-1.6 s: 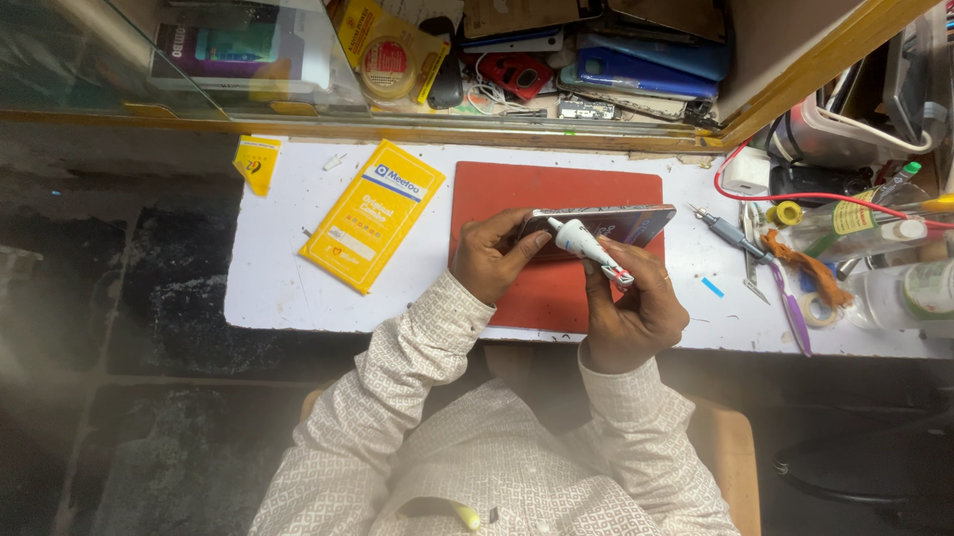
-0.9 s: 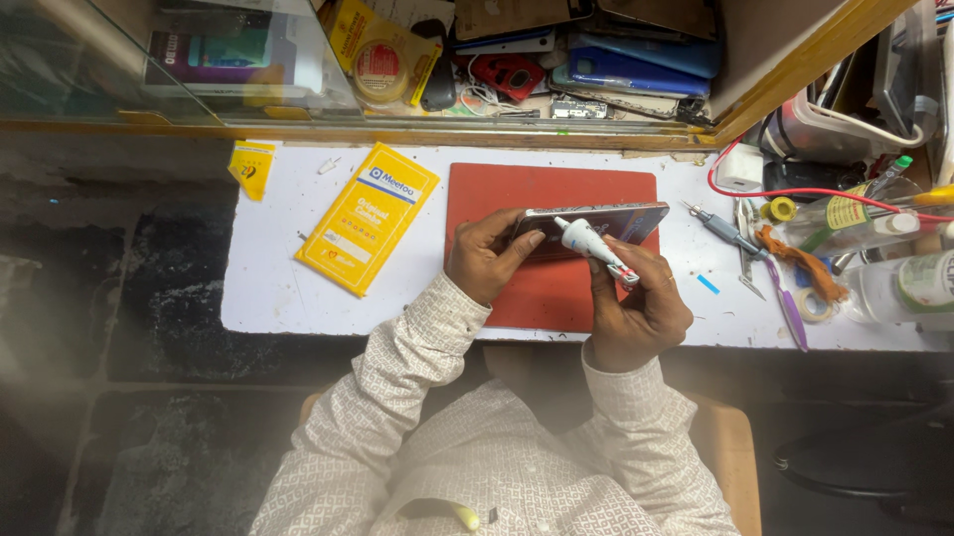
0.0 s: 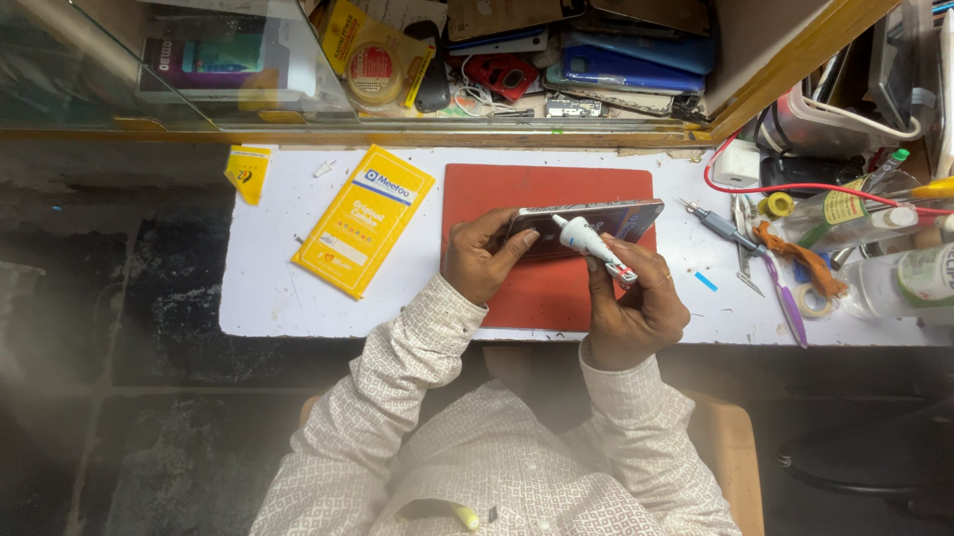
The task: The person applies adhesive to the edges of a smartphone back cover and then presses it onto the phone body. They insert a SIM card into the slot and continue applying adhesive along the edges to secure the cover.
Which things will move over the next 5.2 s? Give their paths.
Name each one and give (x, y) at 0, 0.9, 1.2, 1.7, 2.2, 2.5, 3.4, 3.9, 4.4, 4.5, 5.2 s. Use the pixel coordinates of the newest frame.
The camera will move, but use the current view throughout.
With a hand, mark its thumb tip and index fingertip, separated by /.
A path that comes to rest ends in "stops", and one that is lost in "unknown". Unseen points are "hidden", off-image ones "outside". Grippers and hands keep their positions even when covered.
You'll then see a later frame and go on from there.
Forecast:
white glue tube: (595, 247) (589, 247) (596, 245) (593, 244) (598, 246) (606, 244) (608, 245) stops
right hand: (588, 255)/(614, 241) (586, 256)/(613, 241) (591, 253)/(617, 240) (590, 253)/(616, 239) (593, 252)/(620, 240) (601, 251)/(627, 240) stops

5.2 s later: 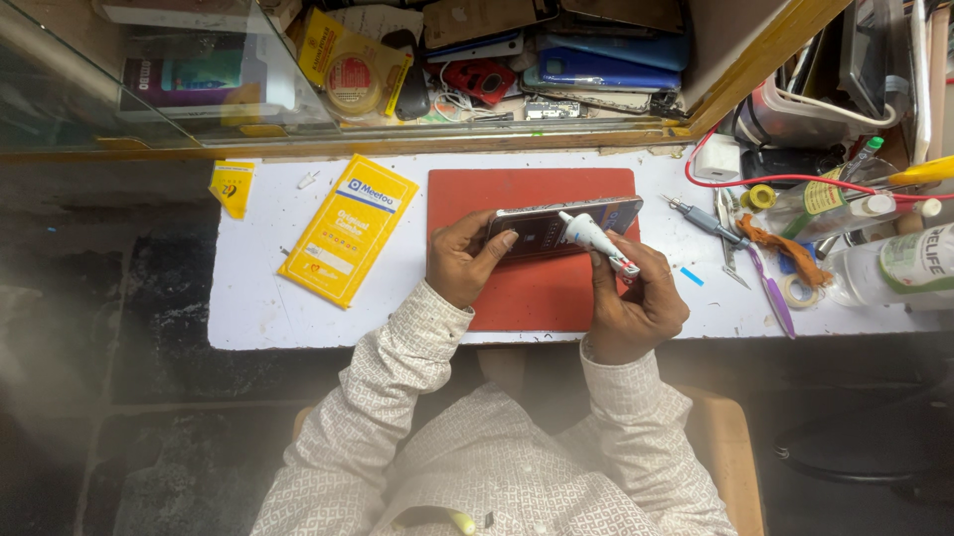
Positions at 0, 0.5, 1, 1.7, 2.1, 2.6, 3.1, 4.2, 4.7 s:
white glue tube: (599, 243) (603, 242) (614, 240) (612, 241) (624, 239) (618, 240) (614, 241) (625, 240) (629, 241)
right hand: (595, 249)/(617, 237) (599, 250)/(622, 238) (610, 247)/(632, 235) (609, 248)/(630, 237) (619, 247)/(643, 235) (614, 248)/(636, 237) (611, 248)/(635, 236) (622, 248)/(644, 236) (626, 248)/(649, 236)

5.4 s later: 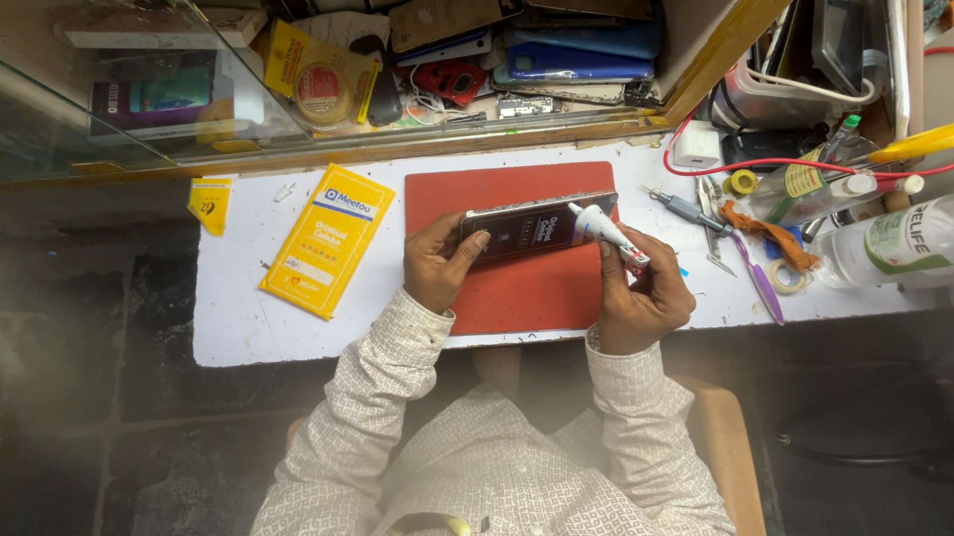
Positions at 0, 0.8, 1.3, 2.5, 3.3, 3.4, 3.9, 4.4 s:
black smartphone: (535, 228) (535, 228) (535, 228) (534, 228) (504, 233) stops
white glue tube: (608, 232) (618, 232) (611, 232) (612, 231) (599, 238) (594, 238) stops
left hand: (483, 236)/(482, 217) (481, 235)/(480, 217) (481, 236)/(480, 217) (480, 235)/(479, 217) (447, 237)/(445, 217) stops
right hand: (606, 242)/(628, 228) (614, 239)/(635, 226) (607, 240)/(629, 227) (610, 240)/(631, 227) (596, 247)/(617, 234) (592, 247)/(613, 234) (582, 248)/(602, 232) (584, 247)/(607, 232)

